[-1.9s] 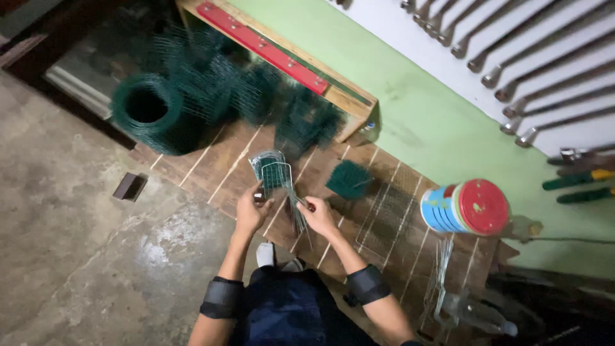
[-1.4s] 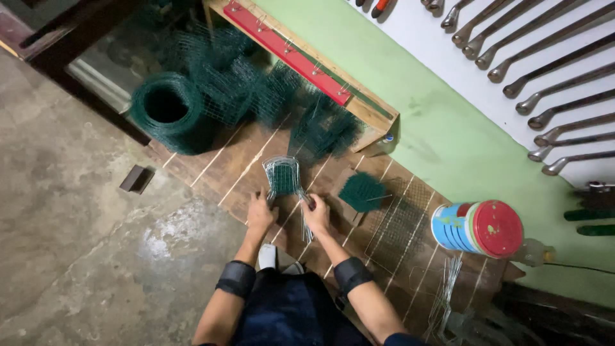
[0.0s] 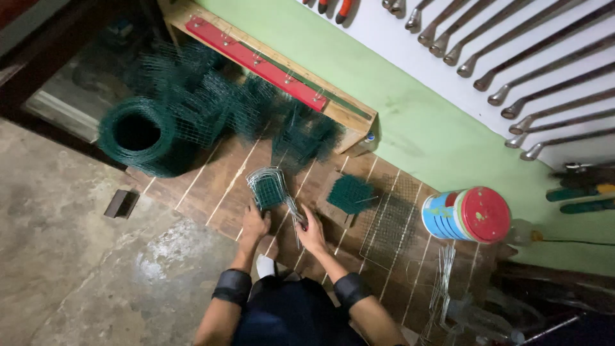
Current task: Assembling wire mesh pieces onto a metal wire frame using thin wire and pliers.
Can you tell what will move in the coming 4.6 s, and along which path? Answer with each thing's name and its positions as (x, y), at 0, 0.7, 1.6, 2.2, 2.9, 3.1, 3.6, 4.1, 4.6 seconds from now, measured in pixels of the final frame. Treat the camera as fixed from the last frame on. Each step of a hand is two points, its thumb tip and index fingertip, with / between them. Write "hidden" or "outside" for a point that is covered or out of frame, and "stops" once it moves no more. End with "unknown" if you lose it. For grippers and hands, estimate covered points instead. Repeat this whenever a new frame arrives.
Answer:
red-handled needle-nose pliers: (302, 222) (317, 219) (361, 250) stops
wire frame with mesh attached: (269, 189) (226, 186) hidden hidden hidden hidden hidden hidden hidden
bent metal wire frame: hidden hidden hidden (324, 218) (323, 219) (322, 215) (333, 205) (348, 213) (350, 198)
left hand: (268, 213)/(250, 196) (267, 215)/(245, 194) (316, 215)/(303, 190) (314, 222)/(310, 215) (317, 221)/(311, 207) (318, 221)/(314, 202) (323, 215)/(320, 196) (329, 214)/(336, 197) (332, 207)/(337, 184)
right hand: (297, 224)/(302, 203) (313, 222)/(313, 209) (334, 237)/(342, 224) (339, 223)/(342, 220) (337, 214)/(340, 208) (338, 212)/(339, 209) (348, 206)/(351, 199) (368, 215)/(368, 202) (370, 213)/(367, 200)

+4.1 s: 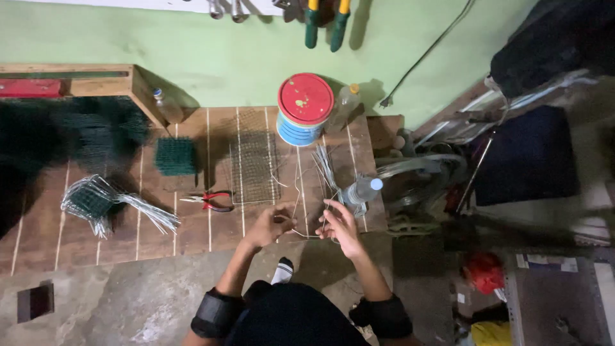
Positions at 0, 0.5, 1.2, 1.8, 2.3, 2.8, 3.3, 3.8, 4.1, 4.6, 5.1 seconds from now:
bent metal wire frame: (310, 217) (306, 203) (299, 195) (294, 193) (305, 187) (331, 195) (334, 196) (336, 197) (335, 195) (332, 197) (328, 197)
small square of green wire mesh: hidden hidden hidden (320, 195) (346, 175) (347, 187) (341, 189) (341, 188) (340, 187) (337, 188) (332, 189)
left hand: (294, 224)/(297, 207) (291, 216)/(291, 194) (285, 205)/(282, 183) (279, 203)/(277, 181) (293, 192)/(288, 172) (315, 198)/(314, 177) (318, 199)/(319, 180) (316, 196)/(322, 180) (327, 206)/(320, 181) (341, 212)/(309, 179) (335, 208)/(315, 173)
right hand: (327, 213)/(325, 202) (327, 210)/(323, 201) (310, 217)/(326, 181) (315, 207)/(331, 175) (362, 183)/(379, 166) (356, 201)/(356, 193) (349, 197)/(360, 182) (349, 195)/(365, 186) (346, 196)/(364, 189) (339, 198)/(356, 190) (355, 193)/(356, 189)

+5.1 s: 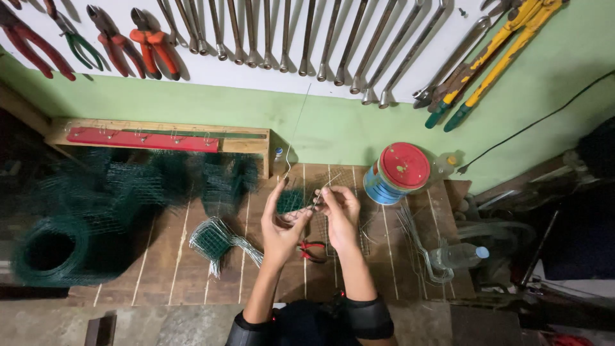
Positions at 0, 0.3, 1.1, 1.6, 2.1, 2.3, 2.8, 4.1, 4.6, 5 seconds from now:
red-handled needle-nose pliers: (308, 250) (308, 250) (308, 250) (308, 250) (308, 250) (308, 250) (308, 250) (303, 250) (315, 221) (317, 213)
bent metal wire frame: (300, 202) (295, 202) (293, 210) (292, 209) (290, 206) (291, 206) (293, 208) (282, 212) stops
small square of green wire mesh: (303, 192) (298, 193) (294, 201) (294, 201) (291, 198) (292, 199) (293, 201) (284, 204) stops
left hand: (307, 211)/(282, 180) (305, 212)/(277, 180) (302, 223)/(285, 185) (299, 221)/(280, 183) (297, 219)/(275, 182) (295, 217)/(274, 183) (300, 219)/(279, 185) (288, 222)/(269, 187) stops
right hand: (327, 192)/(327, 189) (325, 195)/(322, 185) (324, 211)/(320, 202) (323, 208)/(318, 202) (325, 198)/(337, 191) (324, 202)/(338, 187) (322, 203)/(335, 188) (302, 253)/(300, 243) (315, 226)/(312, 221) (317, 219)/(316, 214)

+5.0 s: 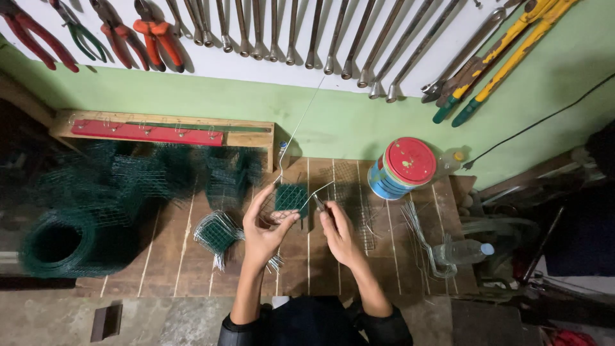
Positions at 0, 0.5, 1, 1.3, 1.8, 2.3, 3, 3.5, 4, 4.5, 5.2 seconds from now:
left hand: (294, 215)/(274, 184) (294, 216)/(275, 187) (295, 220)/(273, 182) (293, 226)/(283, 186) (292, 226)/(279, 185) (289, 230)/(282, 188) (291, 228)/(271, 186) (289, 222)/(271, 203) (291, 224)/(274, 206) (293, 224)/(274, 203) (293, 230)/(270, 188)

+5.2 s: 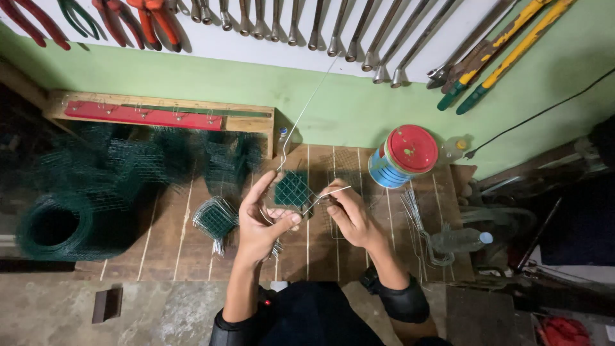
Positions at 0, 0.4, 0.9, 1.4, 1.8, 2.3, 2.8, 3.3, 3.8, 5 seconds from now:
red-handled needle-nose pliers: (327, 200) (327, 203) (336, 201) (340, 199) (339, 199) (338, 197) (335, 202) (338, 196) (337, 199) (336, 214)
bent metal wire frame: (290, 199) (290, 201) (296, 206) (300, 208) (300, 207) (300, 204) (295, 200) (297, 198) (298, 198) (305, 198)
small square of green wire mesh: (292, 191) (292, 194) (298, 197) (302, 198) (302, 198) (302, 195) (296, 193) (298, 191) (299, 191) (305, 193)
left hand: (296, 216)/(273, 173) (296, 220)/(274, 174) (299, 227)/(282, 178) (302, 233)/(288, 179) (301, 233)/(289, 177) (302, 229)/(290, 173) (299, 224)/(283, 172) (304, 217)/(284, 170) (304, 217)/(286, 171) (309, 220)/(293, 171)
right hand: (328, 206)/(325, 194) (330, 211)/(324, 201) (335, 214)/(333, 197) (335, 207)/(334, 194) (340, 204)/(335, 195) (337, 199)/(334, 191) (335, 209)/(333, 203) (336, 199)/(336, 191) (338, 204)/(336, 196) (346, 211)/(333, 210)

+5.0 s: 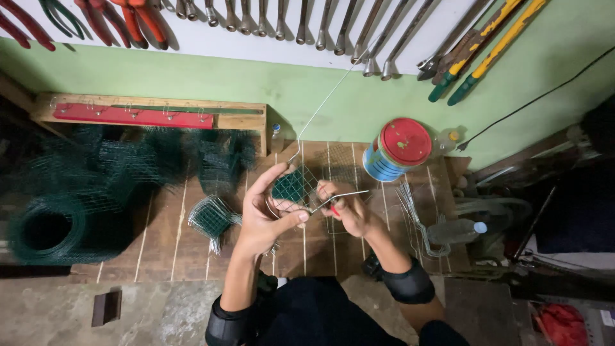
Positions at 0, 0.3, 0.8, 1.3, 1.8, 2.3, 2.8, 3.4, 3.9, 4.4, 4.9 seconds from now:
red-handled needle-nose pliers: (330, 207) (331, 207) (345, 192) (372, 179) (383, 176) (390, 178) (387, 179) (382, 180) (384, 179) (386, 179) (370, 183)
bent metal wire frame: (298, 192) (301, 192) (297, 188) (326, 190) (340, 180) (345, 176) (343, 183) (343, 177) (344, 180) (348, 178) (336, 172)
small square of green wire mesh: (298, 186) (301, 187) (298, 183) (329, 179) (340, 175) (346, 174) (345, 176) (344, 170) (347, 175) (350, 173) (338, 166)
left hand: (302, 213)/(285, 165) (306, 214)/(287, 166) (308, 207)/(280, 162) (307, 191)/(303, 172) (331, 191)/(313, 158) (340, 194)/(313, 158) (340, 190)/(321, 164) (339, 184)/(328, 175) (336, 188)/(335, 183) (336, 189)/(335, 189) (326, 183)/(315, 169)
right hand: (339, 203)/(326, 204) (342, 206)/(326, 209) (340, 204)/(333, 192) (355, 178)/(355, 181) (362, 179)/(362, 164) (373, 179)/(372, 167) (369, 181)/(370, 171) (361, 183)/(366, 175) (370, 175)/(369, 166) (372, 173)/(370, 167) (351, 186)/(358, 163)

